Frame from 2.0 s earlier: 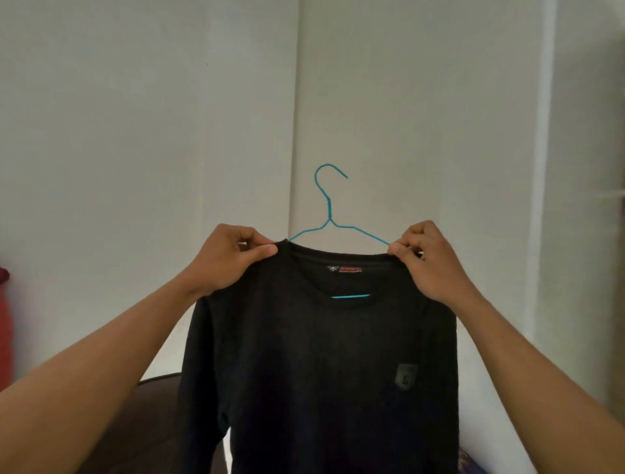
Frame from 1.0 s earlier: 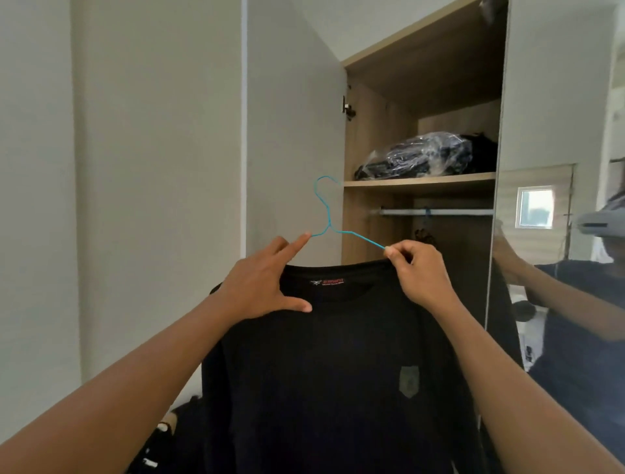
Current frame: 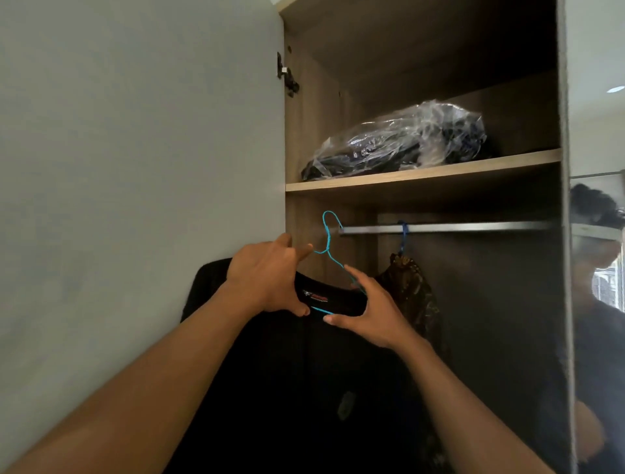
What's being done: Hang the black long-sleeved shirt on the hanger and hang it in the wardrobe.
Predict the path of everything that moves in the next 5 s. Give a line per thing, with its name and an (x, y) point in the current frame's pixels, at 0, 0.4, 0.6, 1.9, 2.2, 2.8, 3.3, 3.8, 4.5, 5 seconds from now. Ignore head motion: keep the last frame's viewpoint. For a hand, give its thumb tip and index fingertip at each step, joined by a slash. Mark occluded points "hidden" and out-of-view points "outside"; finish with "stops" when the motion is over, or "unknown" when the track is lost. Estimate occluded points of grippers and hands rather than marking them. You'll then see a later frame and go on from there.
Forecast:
black long-sleeved shirt on a turquoise hanger: (308, 386) (334, 335) (342, 316) (325, 342) (325, 342) hidden hidden hidden hidden hidden
brown patterned batik shirt on a blue hanger: (420, 318) (420, 318) (420, 318) (372, 332) (353, 331) (352, 353) (402, 394) (402, 394) hidden hidden
white wardrobe door: (137, 264) (137, 264) (137, 264) (137, 264) (137, 264) (137, 264) (137, 264) (188, 297) outside outside
left hand: (309, 309)/(311, 238) (331, 283)/(327, 231) (344, 275)/(331, 239) (349, 292)/(354, 274) (321, 291)/(319, 289) (319, 321)/(306, 273) (68, 431)/(19, 325) outside outside/(572, 421) outside/(571, 384)
right hand: (326, 321)/(344, 265) (348, 291)/(350, 243) (360, 280)/(359, 242) (366, 258)/(381, 244) (335, 258)/(351, 244) (325, 263)/(345, 243) (119, 382)/(158, 302) (74, 384)/(147, 295) (559, 332)/(553, 206) (604, 246)/(577, 198)

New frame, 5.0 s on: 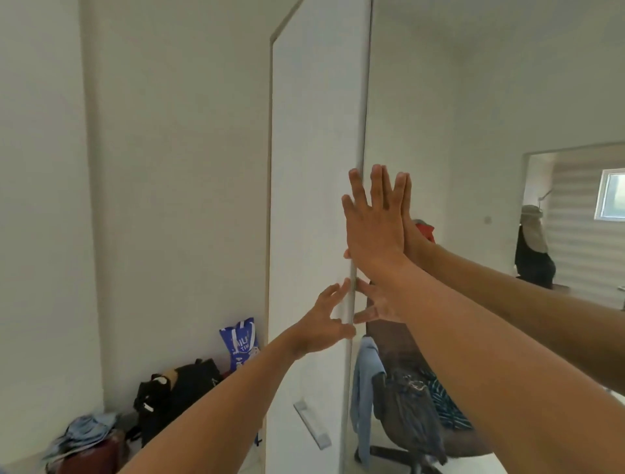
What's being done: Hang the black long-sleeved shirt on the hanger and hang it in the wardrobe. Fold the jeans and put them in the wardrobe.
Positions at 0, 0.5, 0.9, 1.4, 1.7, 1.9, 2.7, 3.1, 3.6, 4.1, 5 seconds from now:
white wardrobe door: (311, 254) (305, 259) (242, 432) stops
left hand: (355, 325)/(348, 277) (356, 339)/(342, 283) outside/(399, 395) unknown
right hand: (349, 202)/(358, 175) (341, 242)/(349, 213) (417, 397)/(438, 365) unknown

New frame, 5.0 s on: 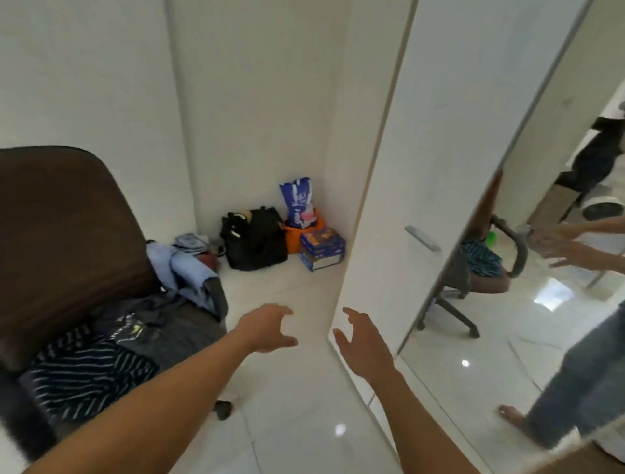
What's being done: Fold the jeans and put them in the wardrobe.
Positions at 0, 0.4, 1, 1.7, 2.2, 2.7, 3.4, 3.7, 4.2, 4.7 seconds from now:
light blue jeans: (184, 274) (184, 274) (184, 274) (184, 274) (184, 273) (188, 279) (187, 280) (189, 286) (189, 287) (185, 283)
left hand: (299, 338)/(291, 307) (216, 301)/(200, 286) (217, 265)/(195, 270) (198, 254)/(195, 262) (191, 261)/(191, 271) (190, 267)/(189, 270) (196, 270)/(191, 279) (190, 277)/(187, 290) (187, 275)/(178, 282) (194, 269)/(169, 285)
right hand: (336, 327)/(344, 306) (241, 275)/(244, 259) (230, 243)/(226, 235) (198, 237)/(190, 234) (178, 247)/(160, 246) (182, 251)/(158, 251) (191, 245)/(185, 246) (182, 253)/(172, 250) (190, 259)/(167, 261) (174, 244)/(160, 247)

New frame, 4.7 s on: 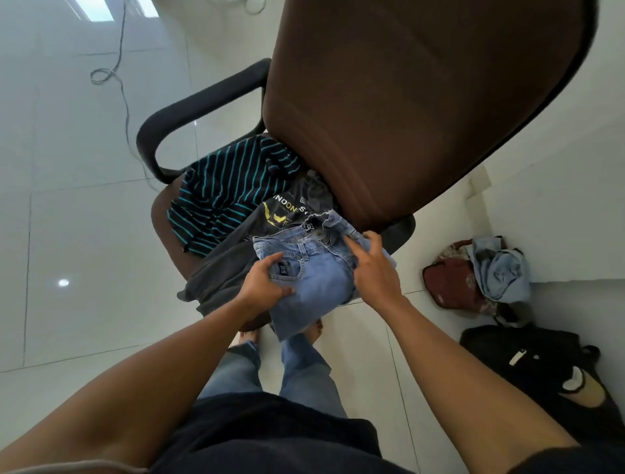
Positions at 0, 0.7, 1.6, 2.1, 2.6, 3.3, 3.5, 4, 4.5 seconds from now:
light blue jeans: (317, 274) (359, 309) hidden hidden hidden hidden hidden hidden hidden
left hand: (296, 293)/(281, 254) (313, 292)/(355, 234) unknown
right hand: (355, 257)/(349, 234) (422, 379)/(499, 366) unknown

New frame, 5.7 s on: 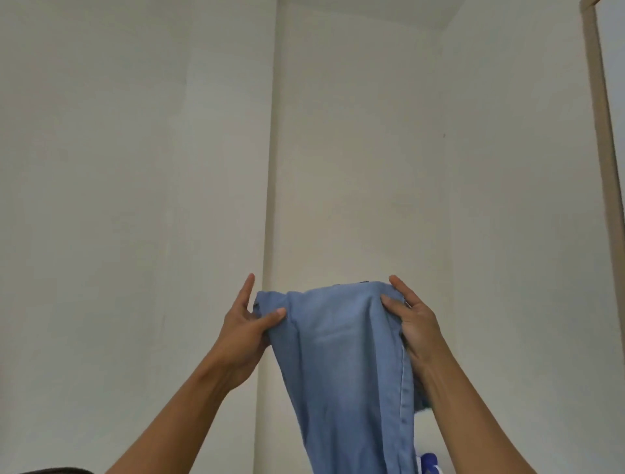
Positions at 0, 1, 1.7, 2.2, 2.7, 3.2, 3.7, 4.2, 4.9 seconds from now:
light blue jeans: (344, 366) (334, 409) (340, 434) (324, 405) (330, 357) (320, 337) (327, 344) (330, 405) (334, 396)
left hand: (286, 311)/(254, 271) (291, 334)/(263, 284) (299, 344)/(290, 299) (296, 321)/(296, 287) (305, 258)/(297, 222) (313, 221)/(302, 184) (310, 246)/(295, 189) (331, 362)/(324, 305) (308, 364)/(277, 317)
right hand: (378, 298)/(386, 278) (367, 325)/(387, 289) (374, 329)/(387, 296) (376, 321)/(390, 287) (384, 259)/(411, 226) (364, 376)/(355, 349) (365, 358)/(374, 306) (352, 344)/(356, 303) (354, 316)/(363, 286)

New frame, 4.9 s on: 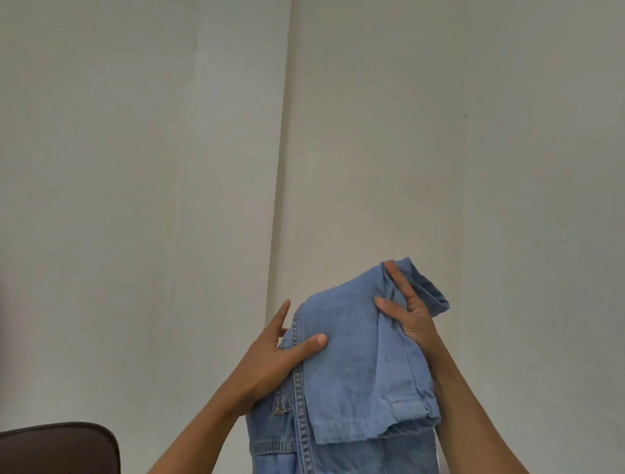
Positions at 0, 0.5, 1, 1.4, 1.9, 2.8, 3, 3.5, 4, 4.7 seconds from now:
light blue jeans: (347, 371) (320, 383) (322, 387) (360, 460) outside hidden hidden hidden hidden hidden
left hand: (323, 338)/(289, 291) (302, 317)/(274, 281) (298, 335)/(281, 296) (340, 414)/(332, 351) outside unknown
right hand: (371, 294)/(380, 264) (353, 330)/(371, 286) (355, 352)/(372, 300) (411, 443)/(415, 387) outside unknown

